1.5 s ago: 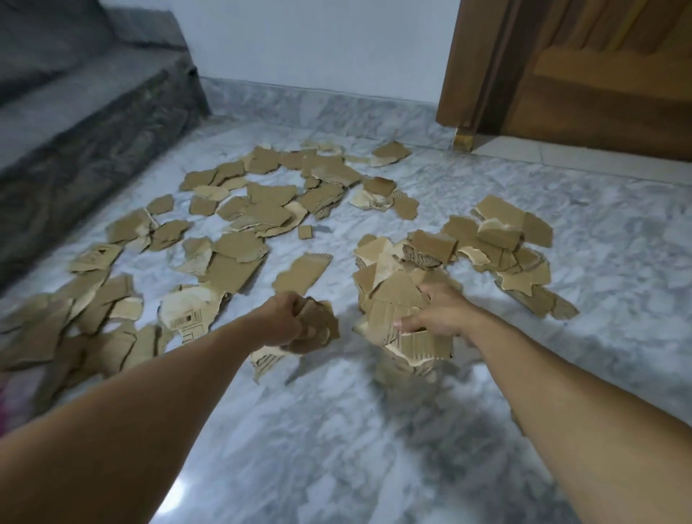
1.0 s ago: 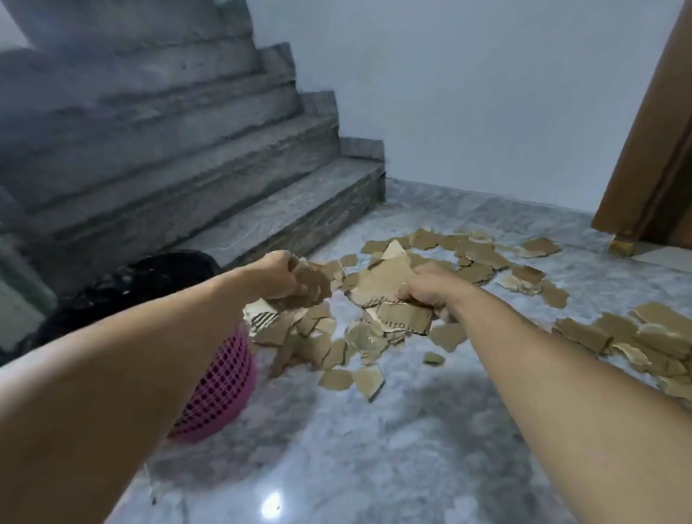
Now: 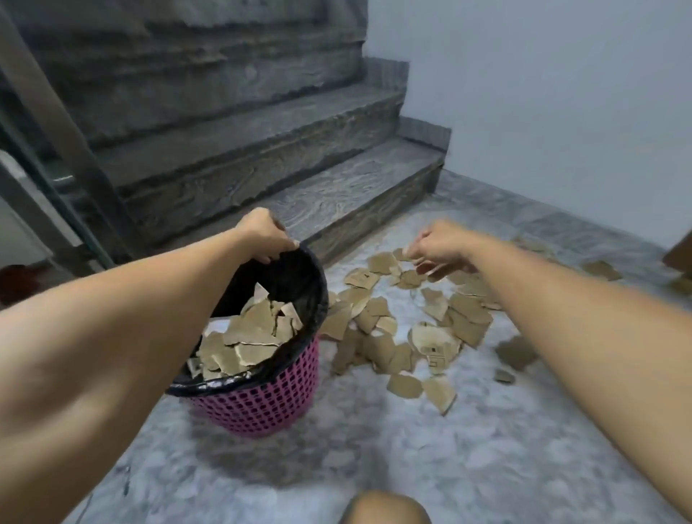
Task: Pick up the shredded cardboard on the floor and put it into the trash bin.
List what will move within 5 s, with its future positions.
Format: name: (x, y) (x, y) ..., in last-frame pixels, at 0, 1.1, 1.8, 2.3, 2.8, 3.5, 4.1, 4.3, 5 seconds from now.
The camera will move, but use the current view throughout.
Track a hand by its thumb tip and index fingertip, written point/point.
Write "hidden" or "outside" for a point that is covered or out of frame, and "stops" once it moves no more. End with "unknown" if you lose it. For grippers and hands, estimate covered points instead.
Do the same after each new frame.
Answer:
bunch of cardboard scraps with printed piece: (422, 344) (422, 344) (414, 351) (406, 350) (405, 337) (300, 234) (265, 324) stops
left hand: (300, 244)/(287, 243) (379, 330)/(352, 333) (406, 356)/(362, 345) (401, 360)/(384, 354) (391, 348)/(378, 339) (268, 255)/(263, 248) (243, 284)/(223, 291) (321, 256)/(307, 259) (403, 410)/(400, 362)
right hand: (406, 255)/(410, 255) (460, 307)/(477, 321) (426, 342)/(450, 341) (416, 349)/(436, 340) (428, 336)/(429, 328) (325, 233)/(328, 214) (308, 257)/(308, 252) (379, 258)/(381, 255) (451, 408)/(423, 364)

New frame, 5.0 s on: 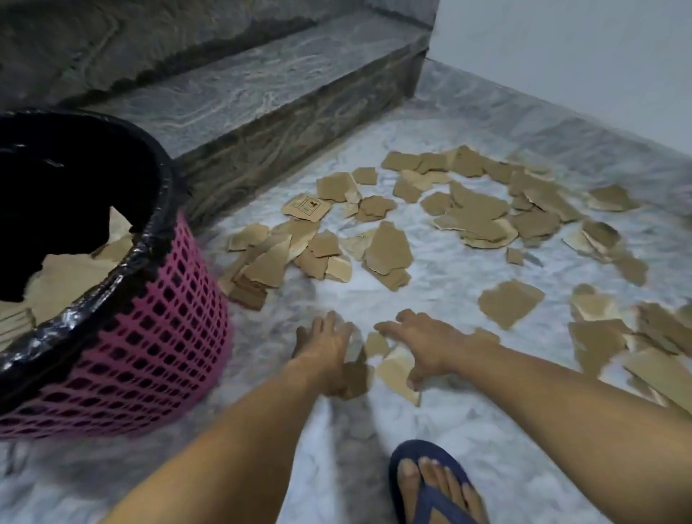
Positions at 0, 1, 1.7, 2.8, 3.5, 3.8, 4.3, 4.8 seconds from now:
bunch of brown cardboard scraps: (297, 254) (321, 248) (327, 258) (323, 248) (338, 260) (341, 227) (153, 67) (38, 296)
left hand: (345, 388)/(347, 322) (308, 295)/(248, 257) (308, 284)/(278, 266) (309, 252)/(261, 213) (315, 263)/(304, 248) (322, 238)/(310, 223) (62, 90)/(36, 98) outside
right hand: (411, 384)/(379, 324) (368, 259)/(400, 211) (365, 285)/(399, 247) (372, 261)/(356, 223) (366, 267)/(365, 239) (380, 241)/(374, 214) (203, 84)/(203, 37) (104, 159)/(93, 124)

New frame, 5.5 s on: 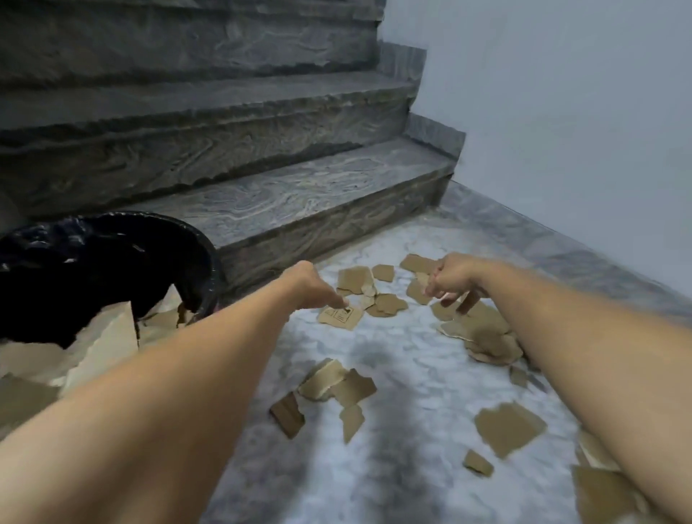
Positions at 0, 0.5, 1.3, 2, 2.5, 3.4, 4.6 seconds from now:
bunch of cardboard scraps with printed label: (360, 294) (360, 294) (348, 352) (352, 364) (360, 361) (407, 345) (109, 348)
left hand: (350, 302)/(319, 295) (372, 375)/(303, 367) (359, 392)/(308, 344) (371, 414)/(342, 368) (359, 407)/(319, 359) (356, 380)/(350, 374) (53, 294)/(30, 283)
right hand: (426, 296)/(431, 292) (379, 287)/(394, 264) (364, 360)/(329, 327) (334, 341)/(360, 308) (353, 343)/(364, 330) (420, 310)/(443, 304) (119, 221)/(170, 230)

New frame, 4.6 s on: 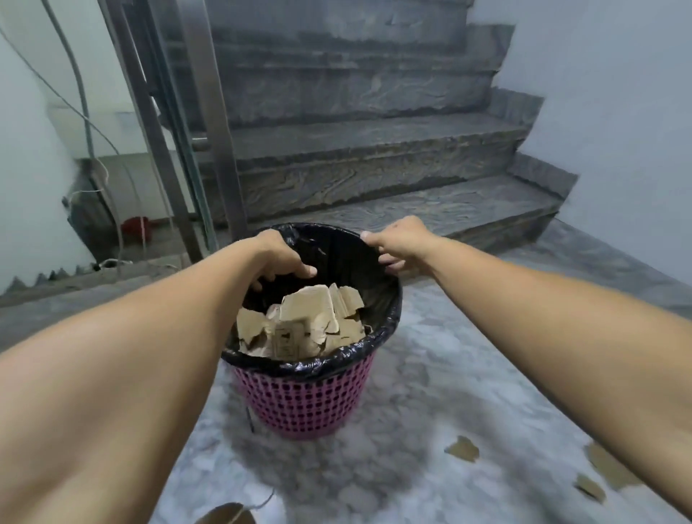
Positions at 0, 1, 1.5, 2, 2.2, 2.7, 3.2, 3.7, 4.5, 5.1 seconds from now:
left hand: (322, 276)/(292, 267) (423, 406)/(399, 402) (311, 404)/(300, 382) (440, 350)/(404, 328) (474, 328)/(438, 318) (476, 311)/(451, 309) (480, 446)/(467, 423) (483, 445)/(476, 440) (661, 488)/(632, 442) (662, 516)/(613, 442)
right hand: (357, 234)/(375, 242) (456, 296)/(459, 311) (396, 305)/(393, 304) (523, 278)/(533, 268) (556, 282)/(563, 265) (576, 263)/(585, 259) (593, 445)/(599, 449) (637, 496)/(637, 485) outside outside

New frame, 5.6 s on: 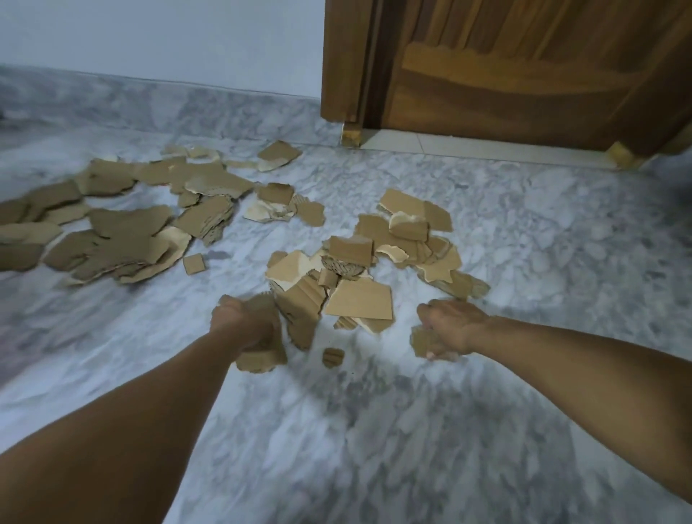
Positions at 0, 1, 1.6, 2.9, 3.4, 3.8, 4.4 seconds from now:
large bunch of cardboard scraps: (346, 281) (348, 266) (352, 263) (354, 277) (339, 266) (269, 201) outside
left hand: (273, 323)/(238, 309) (284, 271)/(249, 278) (290, 289)/(266, 290) (329, 268)/(273, 268) (304, 266)/(276, 266) (225, 196)/(193, 198) outside
right hand: (431, 350)/(430, 325) (378, 227)/(418, 226) (371, 233)/(379, 225) (379, 268)/(408, 263) (371, 259)/(378, 244) (326, 184)/(332, 161) (98, 46)/(122, 22)

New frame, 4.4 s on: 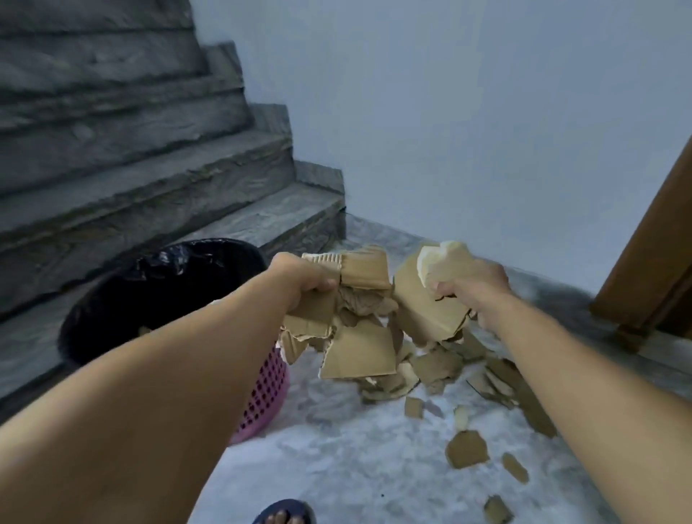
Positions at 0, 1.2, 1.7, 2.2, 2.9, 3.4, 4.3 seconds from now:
large bunch of cardboard scraps: (373, 308) (178, 322) (178, 322) hidden hidden hidden hidden
small stack of cardboard pieces: outside outside outside outside outside outside (596, 447)
left hand: (340, 284)/(307, 275) (178, 278)/(158, 291) (366, 321)/(350, 320) outside/(493, 428) outside/(515, 454) (505, 456)/(441, 402) (457, 421)/(404, 383)
right hand: (431, 292)/(448, 269) (260, 259)/(262, 251) (448, 326)/(450, 328) outside/(651, 523) outside (686, 500)/outside (578, 464)/(624, 418)

